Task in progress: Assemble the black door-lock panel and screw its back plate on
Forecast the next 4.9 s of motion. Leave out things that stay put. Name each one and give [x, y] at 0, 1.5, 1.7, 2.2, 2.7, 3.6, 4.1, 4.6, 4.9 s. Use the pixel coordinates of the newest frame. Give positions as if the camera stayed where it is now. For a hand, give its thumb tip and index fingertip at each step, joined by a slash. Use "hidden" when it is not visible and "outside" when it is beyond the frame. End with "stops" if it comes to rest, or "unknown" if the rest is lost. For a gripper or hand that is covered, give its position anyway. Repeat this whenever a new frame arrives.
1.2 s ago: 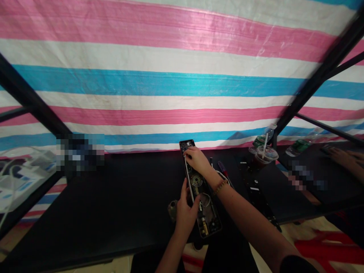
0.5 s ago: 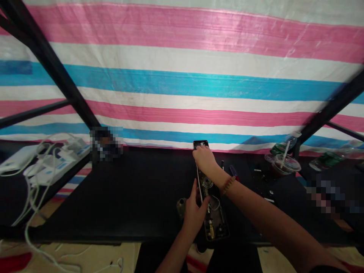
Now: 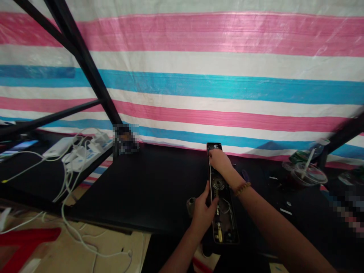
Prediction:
small brass metal plate: [191, 206] [209, 189] [228, 187] [205, 195] [216, 181] [214, 179] [213, 178] [224, 172] [222, 173]
right hand: [212, 156]/[209, 158] [245, 201]/[242, 198] [243, 211]/[240, 207] [222, 181]/[219, 177] [218, 183]/[217, 176] [222, 185]/[218, 178] [220, 184]/[218, 176] [225, 172]/[220, 162] [223, 173]/[220, 165]

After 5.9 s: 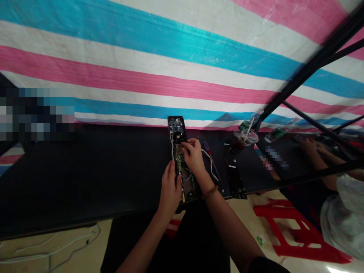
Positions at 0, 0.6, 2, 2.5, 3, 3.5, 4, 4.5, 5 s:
small brass metal plate: [179, 152] [179, 156] [179, 158] stops
white connector cable: [210, 161] [210, 161] [210, 161] [210, 161] [210, 161] [210, 161] [201, 146] hidden hidden
left hand: [180, 175]/[176, 161] [176, 176]/[174, 162] [175, 176]/[173, 163] [175, 176]/[173, 163] [155, 172]/[155, 164] [151, 167]/[150, 163] [179, 178]/[176, 164] [177, 179]/[170, 164] [178, 179]/[175, 166]
right hand: [186, 148]/[182, 143] [180, 158]/[177, 153] [184, 157]/[176, 158] [180, 158]/[175, 155] [200, 163]/[194, 159] [223, 159]/[220, 159] [198, 151]/[199, 148] [191, 135]/[189, 136] [185, 133]/[183, 136]

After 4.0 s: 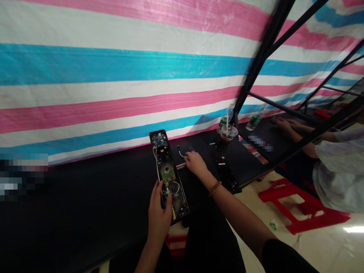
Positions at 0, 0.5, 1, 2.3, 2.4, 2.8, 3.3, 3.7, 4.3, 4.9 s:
white connector cable: [183, 155] hidden hidden hidden hidden [98, 189] hidden hidden hidden [136, 176]
black lock back plate: [224, 167] [224, 167] [224, 167] [224, 167] [224, 167] [224, 167] [213, 169] [215, 168] [214, 173] [212, 180]
left hand: [169, 194]/[164, 181] [168, 196]/[157, 183] [169, 196]/[164, 183] [169, 200]/[165, 185] [169, 200]/[165, 185] [168, 201]/[163, 188] [178, 188]/[181, 180] [152, 190]/[166, 182] [179, 200]/[180, 194] [130, 184]/[135, 173]
right hand: [186, 160]/[186, 157] [174, 146]/[174, 147] [166, 147]/[166, 150] [166, 147]/[167, 149] [166, 147]/[167, 149] [174, 159]/[174, 151] [217, 185]/[219, 176] [228, 190]/[227, 186] unknown

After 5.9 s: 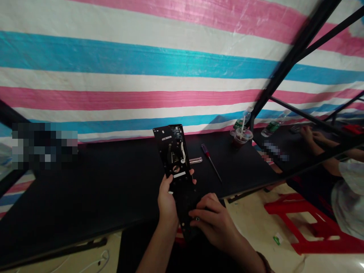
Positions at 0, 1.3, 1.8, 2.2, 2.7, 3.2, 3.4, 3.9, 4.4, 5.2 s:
white connector cable: [183, 157] [175, 160] [168, 166] [180, 169] [179, 170] [178, 172] [186, 175] [187, 167] [185, 174] [185, 174]
black lock back plate: [179, 178] [187, 178] [195, 179] [191, 181] [185, 183] [184, 178] [184, 169] [182, 163] [181, 166] [181, 166]
left hand: [174, 173]/[178, 166] [179, 181]/[186, 172] [158, 169]/[174, 162] [179, 157]/[183, 150] [177, 179]/[165, 161] [174, 191]/[178, 187] [181, 214]/[189, 207] [168, 175]/[164, 166] [177, 174]/[171, 165] [176, 173]/[170, 164]
right hand: [192, 222]/[188, 218] [205, 202]/[201, 205] [209, 202]/[204, 198] unknown

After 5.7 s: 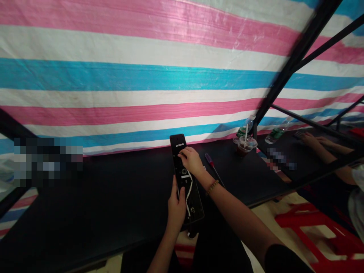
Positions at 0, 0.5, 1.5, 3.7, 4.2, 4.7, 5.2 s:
screwdriver with red and purple handle: [213, 167] [213, 167] [214, 171] [217, 206] [208, 159] [205, 139] [203, 128]
left hand: [182, 187]/[175, 176] [182, 187]/[175, 176] [184, 201]/[179, 189] [172, 230]/[159, 233] unknown
right hand: [179, 155]/[178, 157] [193, 211]/[189, 205] [214, 180]/[214, 179] [226, 217]/[222, 221] unknown

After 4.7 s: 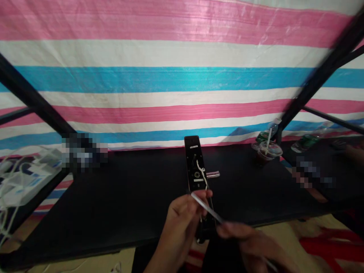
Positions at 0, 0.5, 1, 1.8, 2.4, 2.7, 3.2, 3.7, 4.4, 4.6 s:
screwdriver with red and purple handle: [226, 153] [223, 130] [239, 149] [241, 158] [247, 158] [220, 125] [215, 124] [215, 123] stops
left hand: [193, 198]/[199, 196] [187, 144]/[183, 140] [194, 146]/[195, 142] [194, 158]/[194, 153] [195, 159]/[196, 156] [191, 143]/[187, 139] [191, 144]/[186, 140] unknown

